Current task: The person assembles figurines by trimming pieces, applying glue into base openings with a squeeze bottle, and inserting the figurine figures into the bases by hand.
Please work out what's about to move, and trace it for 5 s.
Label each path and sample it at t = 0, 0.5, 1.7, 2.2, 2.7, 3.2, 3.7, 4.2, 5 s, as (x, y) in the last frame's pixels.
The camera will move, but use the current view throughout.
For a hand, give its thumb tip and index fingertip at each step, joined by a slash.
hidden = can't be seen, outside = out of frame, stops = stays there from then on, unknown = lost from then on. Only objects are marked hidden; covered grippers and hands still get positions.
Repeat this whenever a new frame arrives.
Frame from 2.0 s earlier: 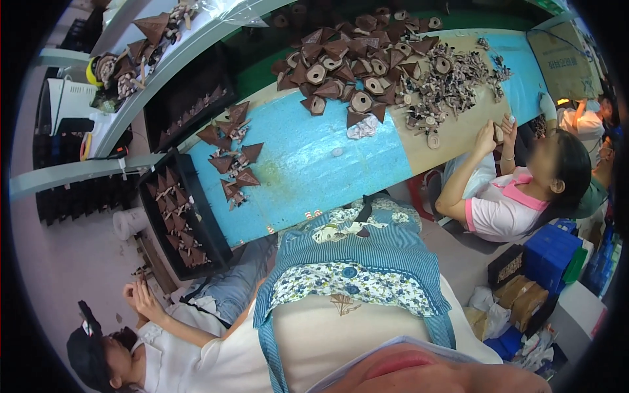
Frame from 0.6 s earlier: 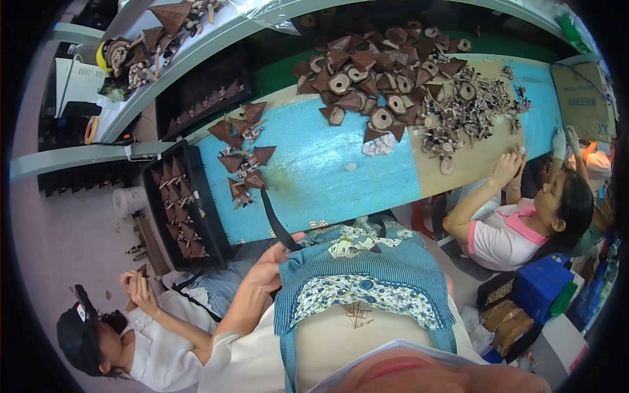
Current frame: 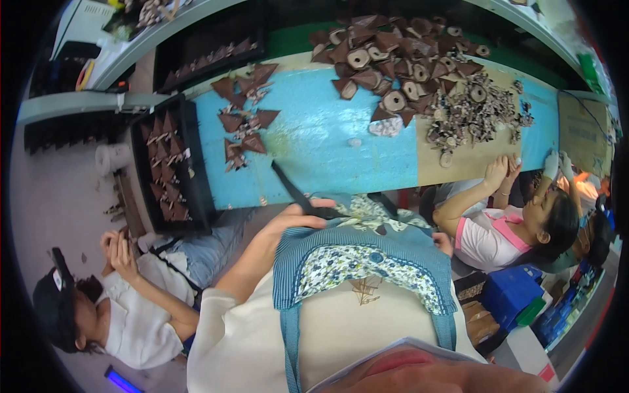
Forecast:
small glue squeeze bottle: (355, 142) (355, 142) (359, 150) (426, 139) (391, 212) (387, 214) (391, 212) (419, 175) (379, 162)
brown cone base: (322, 54) (322, 54) (320, 59) (347, 138) (331, 191) (335, 191) (340, 190) (326, 172) (382, 121)
left hand: (317, 223)/(332, 205) (308, 219)/(318, 202) (317, 61)/(312, 62) (365, 169)/(344, 103) (366, 220)/(353, 149) (369, 222)/(356, 153) (371, 224)/(357, 154) (362, 202)/(327, 135) (372, 140)/(333, 106)
right hand: (425, 242)/(428, 237) (400, 237)/(402, 225) (355, 159)/(356, 147) (418, 151)/(420, 123) (398, 213)/(407, 190) (389, 216)/(403, 194) (398, 216)/(406, 199) (417, 186)/(427, 160) (426, 149)/(433, 134)

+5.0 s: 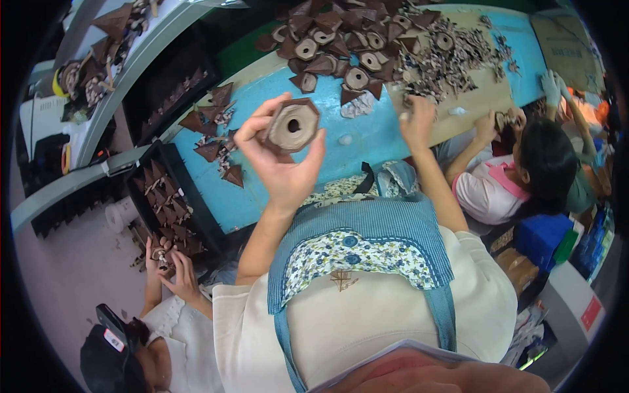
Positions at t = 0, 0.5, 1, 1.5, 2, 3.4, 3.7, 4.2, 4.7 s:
small glue squeeze bottle: (345, 140) (345, 140) (345, 140) (345, 140) (345, 140) (345, 140) (345, 140) (355, 114) (265, 147)
brown cone base: (293, 125) (286, 127) (303, 153) (298, 148) (324, 175) (313, 163) (241, 172) (220, 162) (220, 162)
small character figure: hidden (411, 106) (367, 158) (365, 147) (362, 176) (322, 150) (253, 168) (232, 160) (232, 160)
brown cone base: (305, 83) (305, 83) (305, 83) (305, 83) (305, 83) (305, 83) (305, 83) (305, 85) (293, 135)
left hand: (324, 132)/(269, 115) (343, 123)/(273, 125) (357, 181)/(313, 120) (352, 152)/(320, 127) (362, 198)/(342, 136) (337, 178)/(316, 137) (258, 179)/(235, 167) (306, 90)/(295, 81) (330, 149)/(308, 116)
right hand: (407, 114)/(410, 97) (410, 112)/(415, 99) (377, 160)/(367, 136) (357, 157)/(365, 134) (374, 173)/(378, 148) (340, 154)/(332, 129) (366, 150)/(359, 129) (356, 142)/(351, 126) (379, 131)/(378, 100)

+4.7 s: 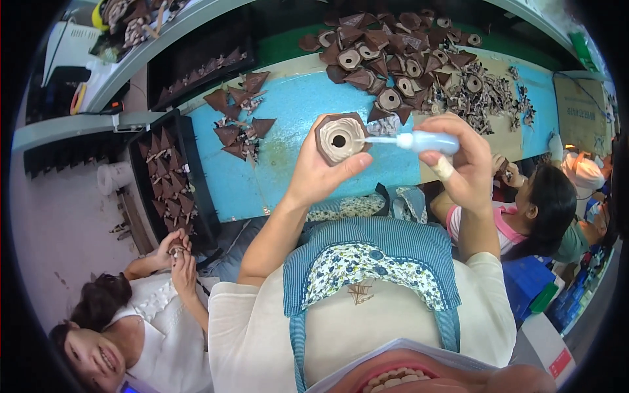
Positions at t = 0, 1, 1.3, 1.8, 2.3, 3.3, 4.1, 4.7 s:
small glue squeeze bottle: (428, 142) (375, 186) (409, 186) (432, 202) (459, 247) (382, 149) (370, 154) (370, 154)
brown cone base: (341, 139) (339, 167) (354, 172) (372, 179) (387, 199) (385, 123) (437, 122) (338, 212)
small character figure: hidden hidden hidden hidden hidden hidden (437, 118) (385, 182)
left hand: (369, 160)/(351, 124) (380, 203)/(361, 142) (382, 206)/(366, 154) (389, 209)/(372, 160) (389, 211)/(371, 157) (347, 164)/(317, 114) (382, 165)/(354, 122) (374, 199)/(350, 157)
right hand: (420, 155)/(426, 127) (410, 190)/(420, 165) (416, 194)/(427, 172) (417, 204)/(430, 182) (421, 215)/(435, 198) (372, 159)/(372, 143) (432, 120)/(443, 116) (376, 205)/(380, 182)

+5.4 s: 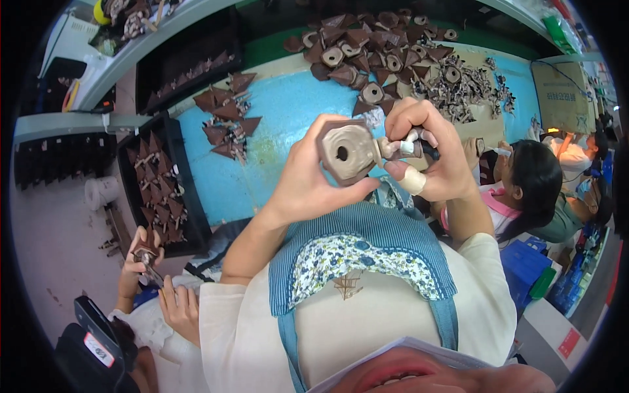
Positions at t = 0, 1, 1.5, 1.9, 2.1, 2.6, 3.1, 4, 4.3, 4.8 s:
small glue squeeze bottle: (355, 140) (355, 140) (355, 140) (355, 140) (355, 140) (355, 140) (380, 121) (403, 144) (406, 154) (404, 155)
brown cone base: (347, 152) (358, 169) (355, 163) (354, 158) (351, 171) hidden hidden (273, 169) (273, 169) hidden
small character figure: (401, 147) (377, 170) (357, 136) (364, 146) (358, 161) (266, 141) (266, 145) (269, 158) (269, 158) hidden
brown cone base: hidden hidden hidden hidden hidden hidden (337, 79) (339, 143) (345, 146) (346, 147)
left hand: (374, 185)/(356, 129) (387, 200)/(375, 146) (381, 192)/(379, 139) (383, 182)/(373, 135) (360, 200)/(382, 161) (265, 137)/(251, 118) (342, 91)/(332, 73) (368, 175)/(344, 118) (375, 177)/(350, 121) unknown
right hand: (390, 168)/(398, 138) (377, 180)/(377, 162) (358, 144)/(344, 129) (374, 141)/(344, 107) (356, 165)/(321, 136) (356, 152)/(353, 135) (370, 134)/(374, 115) (405, 161)/(410, 131) (405, 166)/(411, 139) (409, 171)/(410, 144)

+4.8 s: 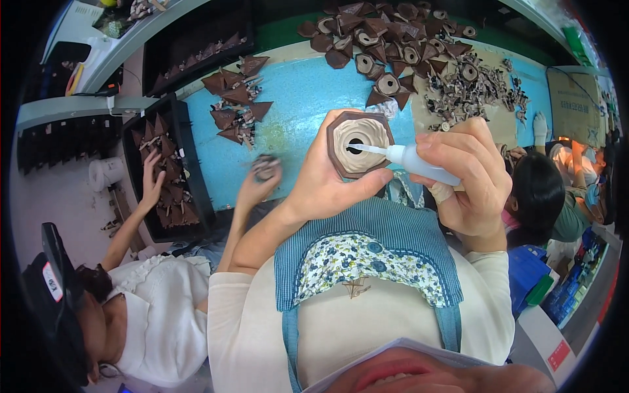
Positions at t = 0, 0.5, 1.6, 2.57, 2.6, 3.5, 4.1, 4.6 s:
small glue squeeze bottle: (421, 162) (419, 161) (394, 105) hidden hidden hidden hidden hidden
brown cone base: (358, 144) (359, 145) (348, 80) (345, 112) (342, 117) (335, 140) (371, 152) (370, 164)
small character figure: hidden hidden hidden (419, 128) (415, 133) (396, 145) (411, 153) (387, 168)
right hand: (422, 175)/(427, 149) (422, 175)/(427, 149) (425, 115)/(434, 104) (437, 129)/(427, 100) (427, 134)/(421, 99) (386, 156)/(399, 131) (399, 171)/(407, 140) (385, 178)/(388, 159)

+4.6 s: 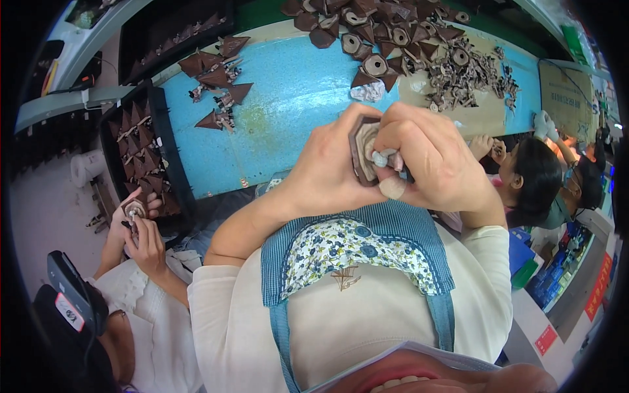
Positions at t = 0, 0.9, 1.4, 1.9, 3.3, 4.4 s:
brown cone base: (366, 151) (346, 146) (353, 130) (355, 154) (348, 155) (289, 104)
small character figure: (386, 157) (366, 123) (378, 120) (382, 136) hidden (296, 90)
left hand: (394, 185)/(384, 121) (371, 176)/(364, 126) (381, 151)/(358, 103) (369, 199)/(381, 139) (362, 182)/(360, 143) (310, 110)/(300, 109)
right hand: (383, 168)/(389, 149) (359, 128)/(360, 113) (369, 113)/(375, 110) (372, 157)/(374, 127) (359, 141)/(350, 120) outside

